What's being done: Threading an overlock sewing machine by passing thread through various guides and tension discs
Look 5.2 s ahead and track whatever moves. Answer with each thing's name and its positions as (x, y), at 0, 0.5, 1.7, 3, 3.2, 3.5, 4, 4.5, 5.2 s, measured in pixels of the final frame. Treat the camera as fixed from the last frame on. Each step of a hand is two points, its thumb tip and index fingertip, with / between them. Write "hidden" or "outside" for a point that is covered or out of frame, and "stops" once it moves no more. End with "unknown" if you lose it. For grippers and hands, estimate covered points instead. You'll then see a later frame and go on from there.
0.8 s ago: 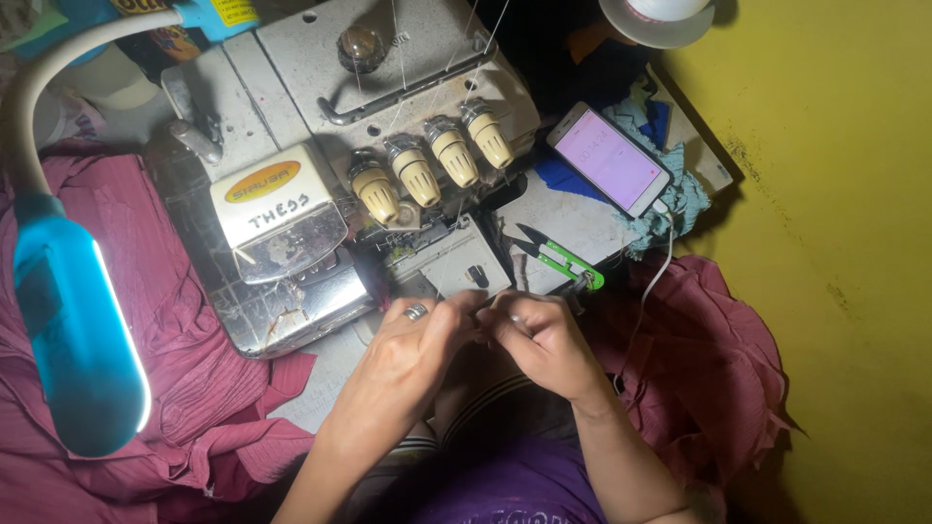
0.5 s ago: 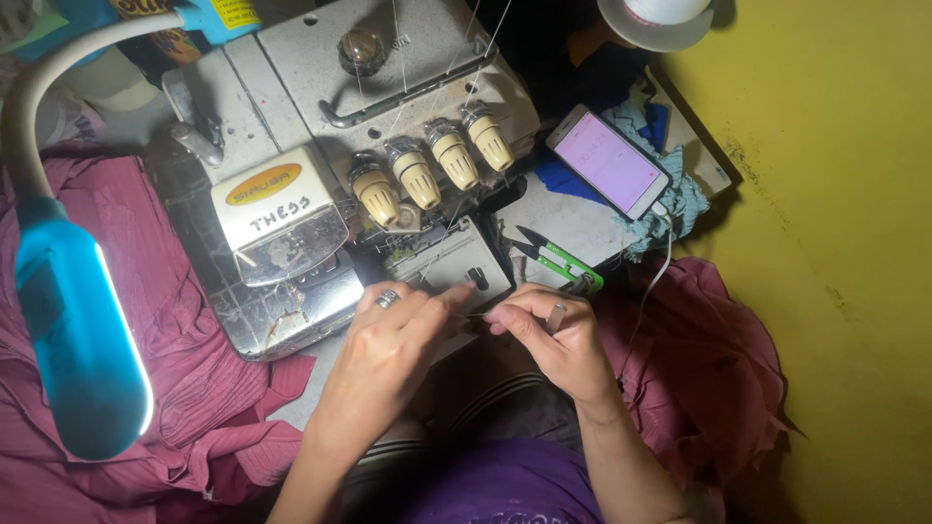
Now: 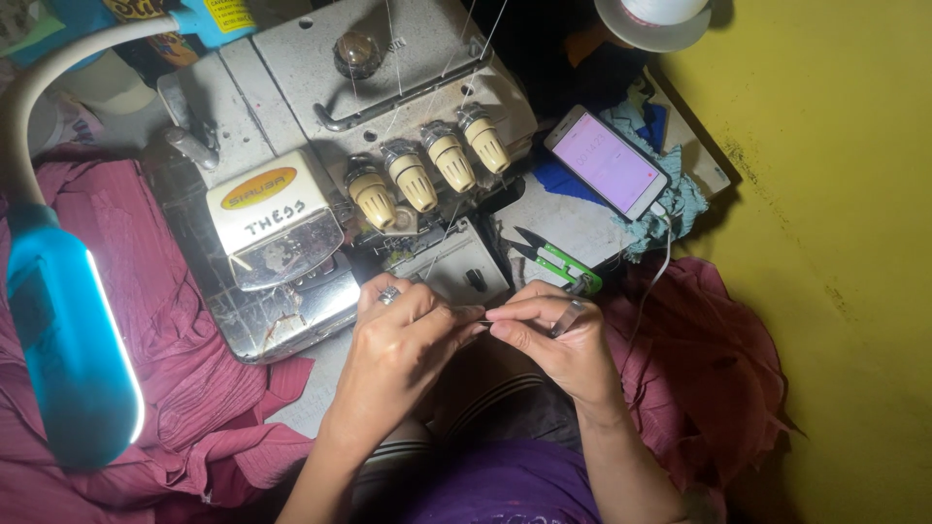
metal tweezers: (564, 320) (577, 298) (638, 316) (594, 318) (595, 319) (593, 317) (596, 311) (595, 314) (546, 252)
white thread strand: (484, 322) (486, 323) (472, 328) (482, 325) (481, 327) (479, 327) (481, 325) (490, 321) (469, 214)
left hand: (477, 331)/(473, 315) (473, 323)/(468, 322) (450, 315)/(446, 325) (459, 320)/(470, 318) (461, 319)/(465, 318) (460, 319)/(466, 318) (456, 320)/(470, 317) (463, 320)/(475, 290) (316, 325)/(322, 311)
right hand: (489, 327)/(487, 316) (539, 299)/(504, 308) (676, 294)/(597, 303) (551, 326)/(561, 314) (552, 326)/(563, 311) (549, 327)/(559, 310) (557, 319)/(567, 306) (557, 320)/(568, 309) (523, 249)/(533, 246)

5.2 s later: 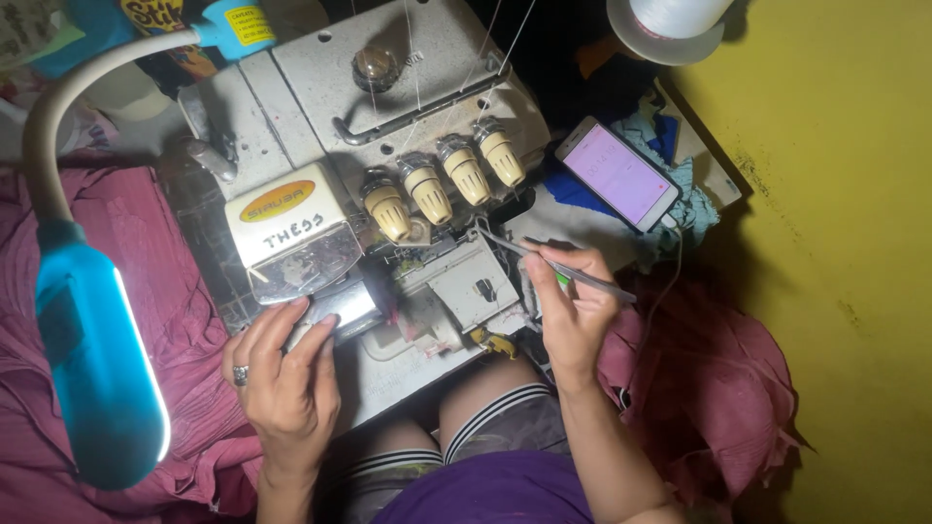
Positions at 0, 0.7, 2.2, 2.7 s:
metal tweezers: (556, 265) (545, 250) (530, 252) (536, 258)
right hand: (533, 261)/(543, 258) (513, 236)/(523, 234) (498, 241)/(508, 234) (505, 246)/(515, 241)

